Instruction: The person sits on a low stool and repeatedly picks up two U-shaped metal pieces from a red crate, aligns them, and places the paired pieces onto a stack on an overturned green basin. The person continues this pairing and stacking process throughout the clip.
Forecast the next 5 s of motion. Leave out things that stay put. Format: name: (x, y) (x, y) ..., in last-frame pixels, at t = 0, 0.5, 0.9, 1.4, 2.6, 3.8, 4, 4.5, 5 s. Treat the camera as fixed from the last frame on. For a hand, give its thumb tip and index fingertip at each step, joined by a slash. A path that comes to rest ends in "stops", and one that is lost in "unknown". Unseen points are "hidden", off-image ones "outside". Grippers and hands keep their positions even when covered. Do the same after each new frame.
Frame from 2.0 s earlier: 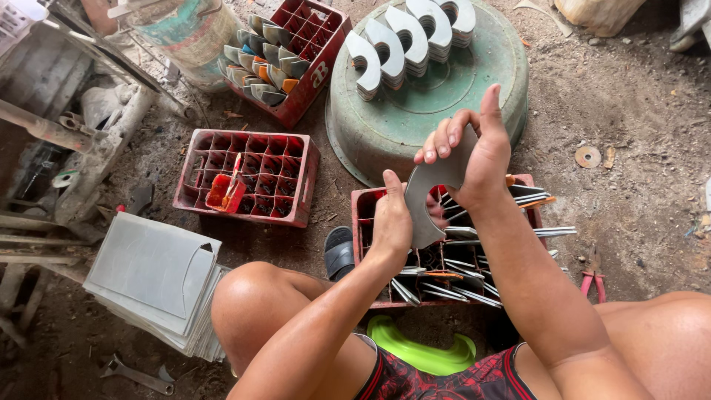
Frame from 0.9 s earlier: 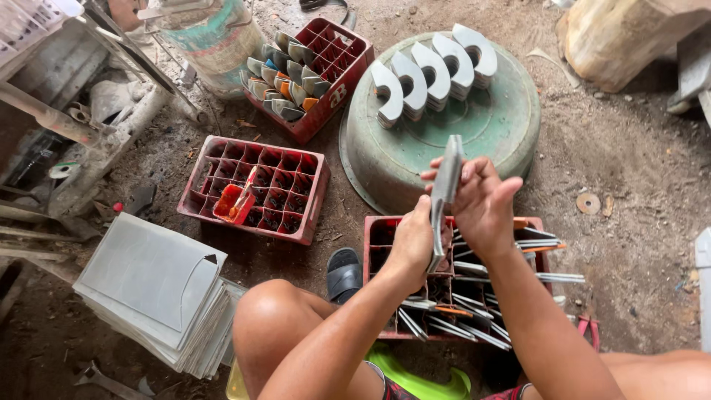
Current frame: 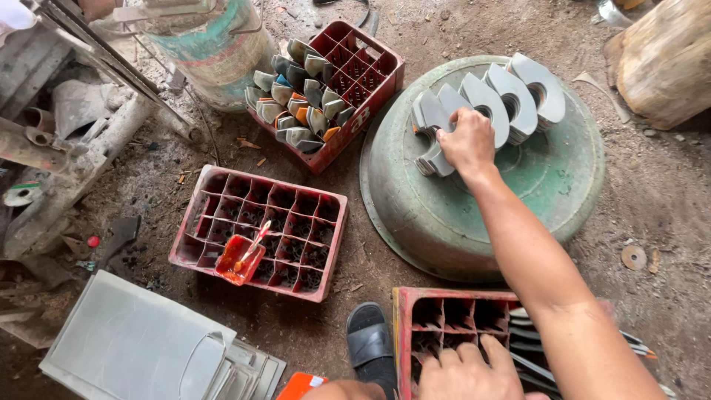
bunch of grey U-shaped pieces: (437, 124) (435, 124) (438, 124) (466, 169) stops
grey U-shaped piece: hidden hidden hidden hidden outside (503, 399) (499, 395) (497, 399) outside
left hand: (529, 394)/(475, 350) (495, 378)/(471, 352) (482, 361)/(473, 344) (462, 394)/(451, 392) outside (494, 399)/(487, 388) (490, 395)/(482, 388) (490, 397)/(483, 387) outside
right hand: (438, 134)/(454, 123) (436, 132)/(449, 122) (435, 133)/(453, 119) (518, 209)/(524, 202) outside outside outside outside outside

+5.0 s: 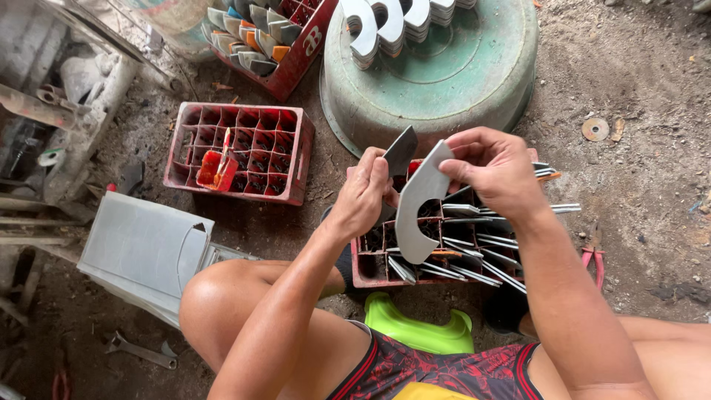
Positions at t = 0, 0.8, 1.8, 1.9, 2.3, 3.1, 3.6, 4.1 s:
grey U-shaped piece: (393, 162) (423, 194) (428, 190) (432, 188) (430, 184) (437, 185) (439, 191) (448, 192)
grey U-shaped piece: (416, 197) (429, 191) (430, 190) (434, 188) (433, 184) (439, 185) (440, 191) (451, 192)
left hand: (386, 159)/(396, 166) (435, 196)/(423, 186) (438, 200)/(452, 196) (437, 200)/(451, 195) (433, 198)/(441, 190) (435, 207)/(440, 209) (439, 208)/(447, 211) (446, 222)/(447, 221)
right hand: (445, 164)/(446, 146) (445, 152)/(439, 128) (428, 185)/(431, 110) (431, 185)/(434, 109) (436, 188)/(437, 111) (444, 150)/(438, 117) (438, 185)/(442, 112) (523, 113)/(470, 114)

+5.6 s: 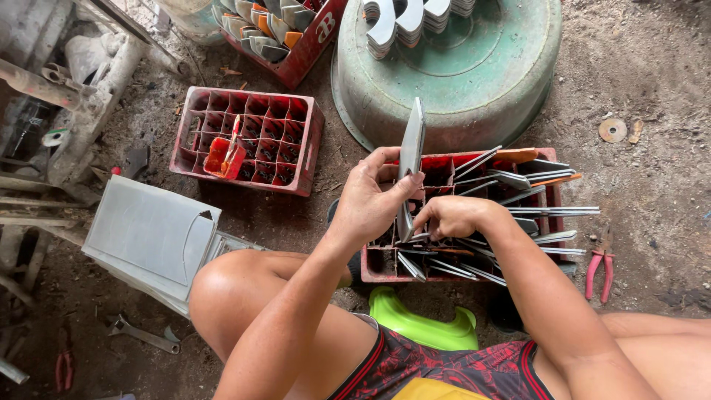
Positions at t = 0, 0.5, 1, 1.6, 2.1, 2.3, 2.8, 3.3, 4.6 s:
grey U-shaped piece: (410, 164) (411, 167) (414, 173) (426, 183) (431, 190) (433, 192) (441, 202) (443, 205) (458, 210)
grey U-shaped piece: (413, 164) (415, 167) (416, 174) (428, 183) (434, 190) (434, 192) (442, 202) (444, 205) (458, 210)
pale grey U-shaped piece: (418, 238) (419, 224) (459, 158) (443, 180) (437, 190) (438, 193) (445, 202) (446, 205) (460, 210)
left hand: (417, 175)/(414, 156) (421, 177)/(416, 158) (421, 178)/(422, 163) (430, 188)/(432, 168) (437, 195)/(439, 175) (444, 198)/(446, 185) (449, 203)/(451, 197) (452, 204)/(455, 198) (432, 202)/(439, 241)
right hand: (436, 242)/(412, 235) (419, 205)/(422, 201) (475, 161)/(485, 113) (447, 165)/(440, 133) (447, 166)/(437, 137) (442, 164)/(434, 137) (436, 197)/(436, 122) (433, 194)/(434, 125) (536, 112)/(483, 159)

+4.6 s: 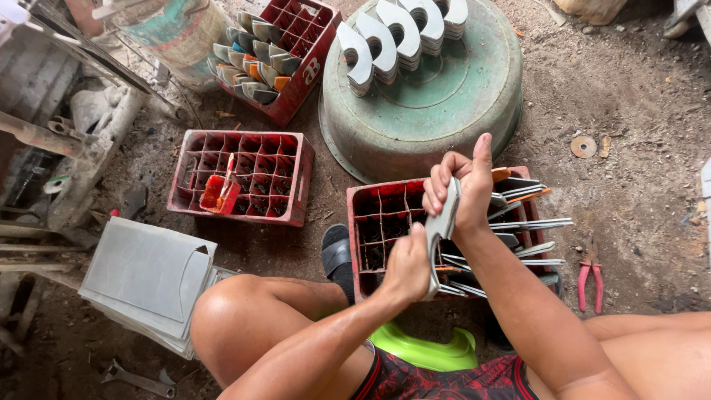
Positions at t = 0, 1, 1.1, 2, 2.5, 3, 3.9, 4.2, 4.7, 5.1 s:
grey U-shaped piece: (438, 228) (424, 203) (423, 207) (433, 220) (428, 197) (446, 53) outside outside outside outside
grey U-shaped piece: (438, 228) (424, 203) (424, 207) (433, 220) (428, 196) (444, 49) outside outside outside outside
pale grey U-shaped piece: (440, 228) (427, 204) (426, 208) (435, 221) (430, 196) (446, 48) outside outside outside outside
left hand: (415, 222)/(425, 259) (398, 194)/(420, 218) (404, 198)/(420, 228) (414, 213)/(427, 246) (407, 195)/(425, 220) (442, 195)/(423, 176) unknown
right hand: (495, 136)/(454, 180) (495, 116)/(457, 164) (493, 125)/(447, 165) (492, 135)/(449, 178) (473, 128)/(432, 139) (447, 62)/(457, 53) (451, 3)/outside (451, 4)/outside (449, 3)/outside (478, 12)/(485, 8)

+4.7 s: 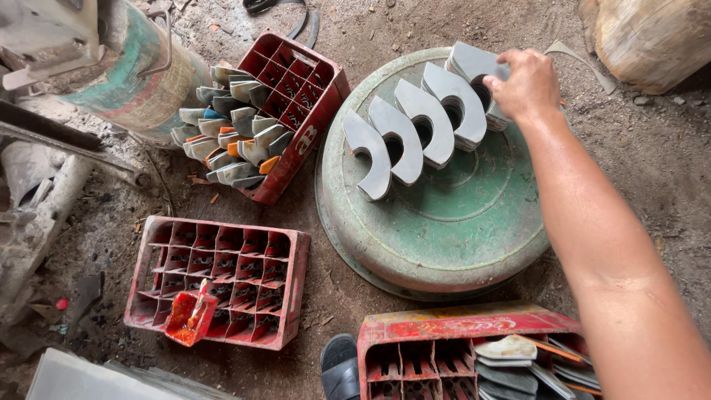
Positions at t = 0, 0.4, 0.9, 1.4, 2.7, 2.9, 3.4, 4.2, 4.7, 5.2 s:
left hand: (456, 392)/(443, 391) outside outside outside outside outside outside outside outside outside
right hand: (487, 81)/(501, 62) (538, 119)/(545, 110) (535, 387)/(538, 373) outside outside outside outside outside outside outside

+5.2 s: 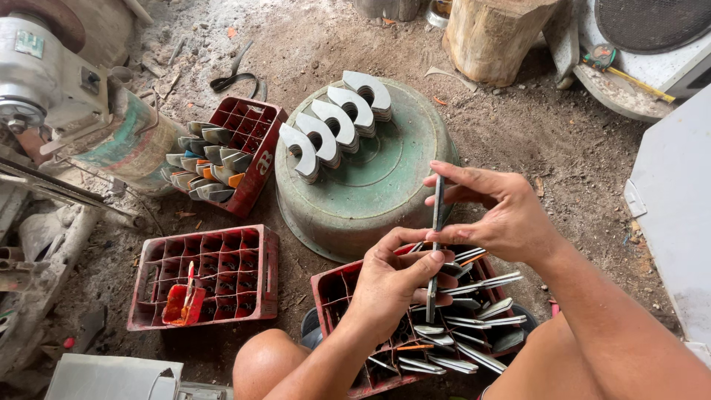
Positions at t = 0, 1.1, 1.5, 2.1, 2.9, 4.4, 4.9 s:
grey U-shaped piece: (433, 247) (442, 225) (442, 233) (450, 259) (391, 253) (368, 230) (407, 237)
black U-shaped piece: (437, 247) (446, 225) (445, 233) (453, 259) (393, 253) (371, 229) (413, 235)
left hand: (438, 253)/(437, 239) (448, 257)/(454, 248) (423, 239)/(455, 254) (450, 268)/(456, 293) (396, 264)/(403, 249) (373, 239)/(376, 214) (411, 245)/(409, 219)
right hand: (438, 240)/(432, 164) (451, 194)/(435, 171) (440, 202)/(433, 177) (479, 155)/(460, 205) (437, 182)/(416, 200) (425, 233)/(416, 197) (425, 235)/(409, 204)

